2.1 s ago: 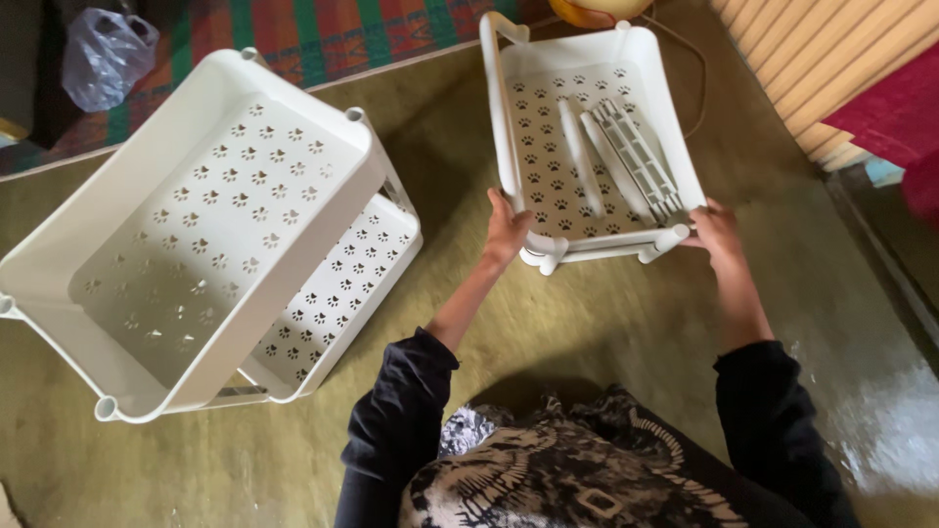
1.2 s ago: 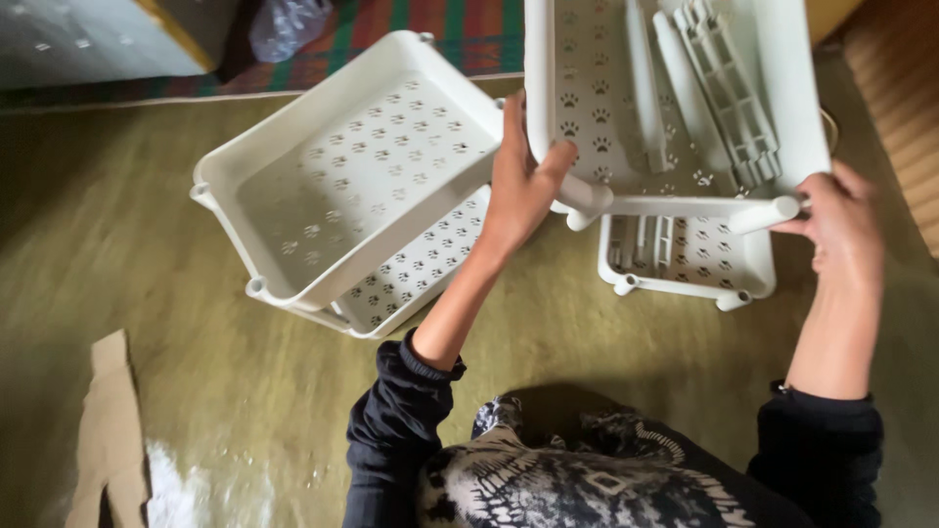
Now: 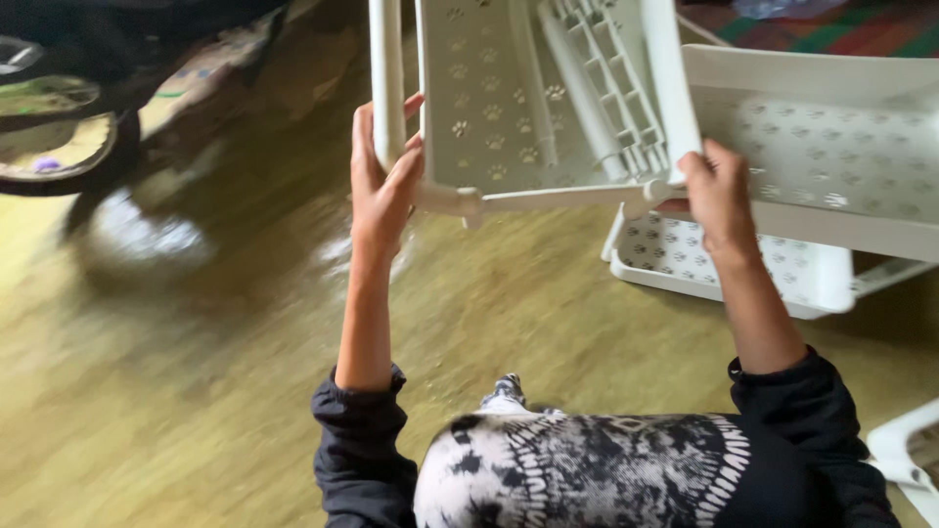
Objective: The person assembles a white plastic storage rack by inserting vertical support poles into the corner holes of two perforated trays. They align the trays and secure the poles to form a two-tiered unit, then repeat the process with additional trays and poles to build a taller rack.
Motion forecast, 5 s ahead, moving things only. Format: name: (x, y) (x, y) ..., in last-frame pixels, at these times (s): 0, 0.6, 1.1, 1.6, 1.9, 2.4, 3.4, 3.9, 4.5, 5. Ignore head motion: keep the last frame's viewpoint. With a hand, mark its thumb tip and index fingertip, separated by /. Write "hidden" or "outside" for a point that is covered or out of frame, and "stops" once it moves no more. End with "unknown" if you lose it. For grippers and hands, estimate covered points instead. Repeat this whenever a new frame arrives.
left hand: (415, 151)/(399, 100) (384, 267)/(372, 233) (385, 293)/(371, 267) (389, 294)/(373, 269) (388, 286)/(350, 257) (529, 228)/(503, 182) (701, 303)/(725, 262) (784, 317)/(829, 285) (823, 339)/(874, 313) (850, 307)/(908, 282)
right hand: (684, 160)/(664, 153) (550, 235)/(544, 235) (521, 252)/(516, 241) (520, 256)/(516, 244) (530, 255)/(525, 243) (644, 244)/(634, 244) (765, 280)/(762, 274) outside outside outside

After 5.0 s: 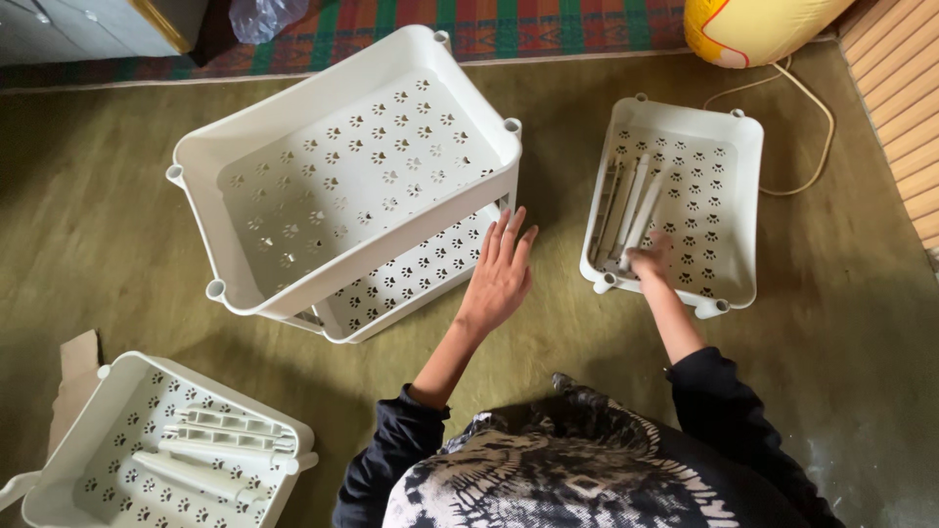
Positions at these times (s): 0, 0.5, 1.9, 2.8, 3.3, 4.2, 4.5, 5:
white plastic support pole: (646, 210) (621, 133) (523, 50) (528, 61) (536, 55) (476, 119) (301, 215) (301, 215)
left hand: (522, 264)/(530, 225) (503, 235)/(511, 192) (457, 219)/(473, 189) (456, 232)/(474, 199) (457, 229)/(475, 199) (373, 232)/(386, 211) (314, 245)/(326, 228) (498, 249)/(508, 231)
right hand: (628, 244)/(656, 221) (591, 213)/(613, 175) (513, 80)/(499, 54) (507, 122)/(501, 113) (509, 123)/(504, 119) (463, 212)/(458, 187) (417, 267)/(398, 220) (593, 192)/(597, 179)

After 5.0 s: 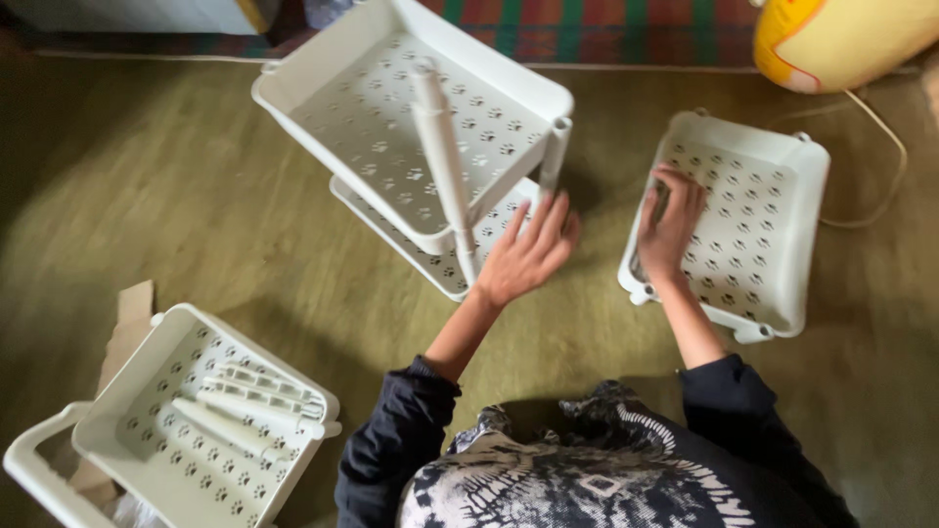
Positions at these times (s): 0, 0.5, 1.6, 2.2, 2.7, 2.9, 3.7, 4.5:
white plastic support pole: (680, 204) (685, 200) (641, 149) (589, 103) (544, 95) (536, 100) (508, 101) (521, 95)
left hand: (554, 234)/(568, 217) (541, 189)/(554, 139) (516, 222)/(525, 181) (505, 247)/(510, 215) (504, 249)/(507, 228) (506, 251)/(506, 230) (507, 250)/(506, 232) (514, 251)/(513, 231)
right hand: (652, 189)/(658, 177) (657, 240)/(685, 224) (633, 205)/(634, 199) (568, 179)/(576, 131) (556, 109)/(548, 94) (537, 123)/(546, 97) (507, 135)/(515, 136) (515, 135)/(521, 148)

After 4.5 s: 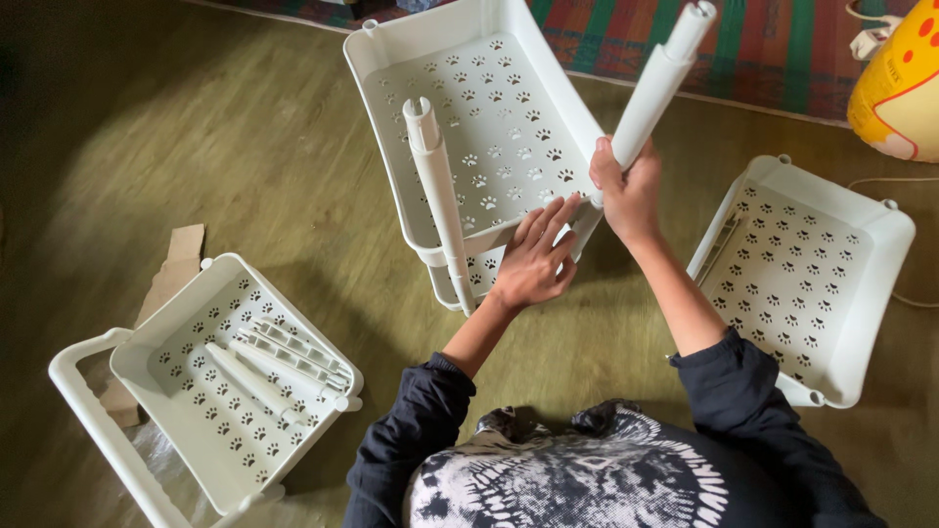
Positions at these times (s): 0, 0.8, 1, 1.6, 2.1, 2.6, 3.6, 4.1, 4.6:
white plastic support pole: (648, 100) (654, 92) (641, 105) (651, 119) (630, 132) (561, 138) (304, 118) outside outside
left hand: (568, 258)/(571, 238) (688, 109)/(641, 61) (688, 78)/(685, 77) (690, 105)/(689, 95) (674, 116)/(666, 123) (603, 122)/(595, 150) (321, 117)/(305, 110) (399, 134)/(331, 126) (523, 165)/(435, 148)
right hand: (600, 143)/(602, 157) (587, 167)/(616, 136) (595, 163)/(594, 152) (602, 168)/(611, 144) (590, 185)/(586, 169) (611, 204)/(591, 189) (558, 203)/(540, 169) (615, 173)/(609, 172) (564, 220)/(560, 206)

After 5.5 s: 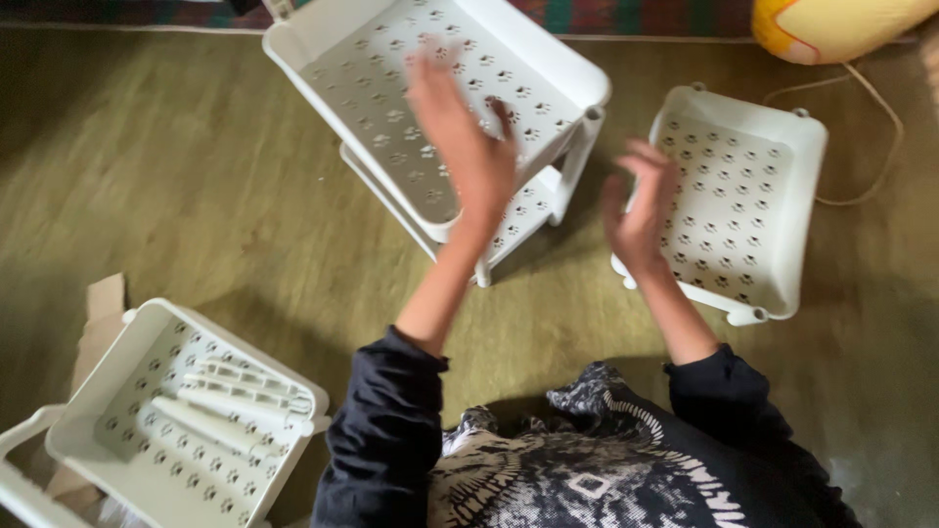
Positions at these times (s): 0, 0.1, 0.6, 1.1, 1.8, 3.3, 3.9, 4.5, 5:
white plastic support pole: (655, 199) (655, 199) (655, 199) (662, 192) (743, 100) (445, 116) (444, 122) (455, 128) (463, 153)
left hand: (490, 111)/(454, 53) (584, 136)/(562, 76) (617, 267)/(651, 226) (616, 260)/(640, 222) (662, 143)/(647, 98) (485, 127)/(459, 126) (486, 85)/(472, 83) (493, 97)/(485, 130) (505, 142)/(495, 147)
right hand: (616, 176)/(623, 159) (661, 174)/(679, 151) (653, 220)/(667, 222) (642, 229)/(649, 226) (671, 180)/(680, 139) (462, 199)/(465, 126) (449, 189)/(444, 141) (452, 160)/(451, 130) (437, 185)/(438, 135)

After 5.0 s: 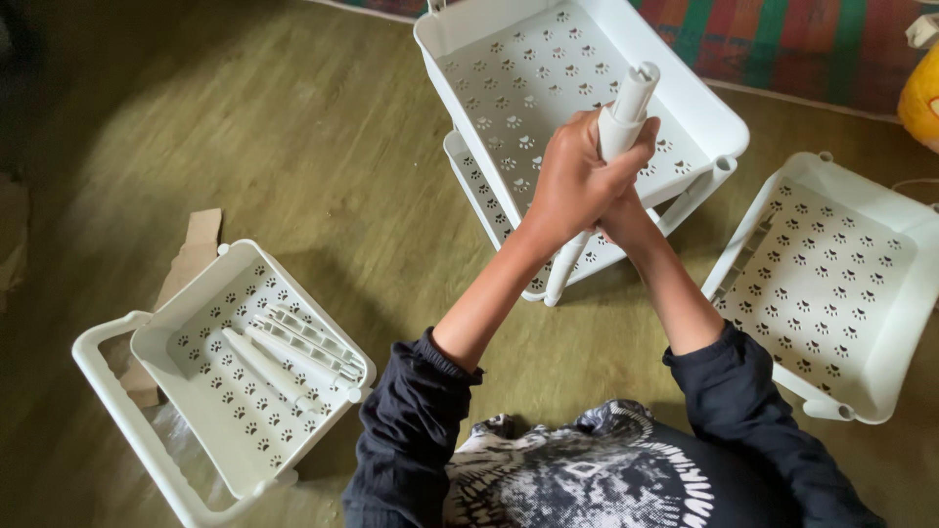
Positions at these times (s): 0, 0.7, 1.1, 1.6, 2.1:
white plastic support pole: (613, 147) (589, 132) (527, 124) (394, 140) (394, 140)
left hand: (647, 146)/(633, 149) (626, 120)/(578, 74) (550, 119)/(494, 64) (487, 123)/(442, 86) (706, 235)/(755, 186)
right hand: (560, 176)/(571, 128) (673, 172)/(666, 144) (661, 179)/(651, 175) (576, 244)/(572, 217) (765, 230)/(788, 210)

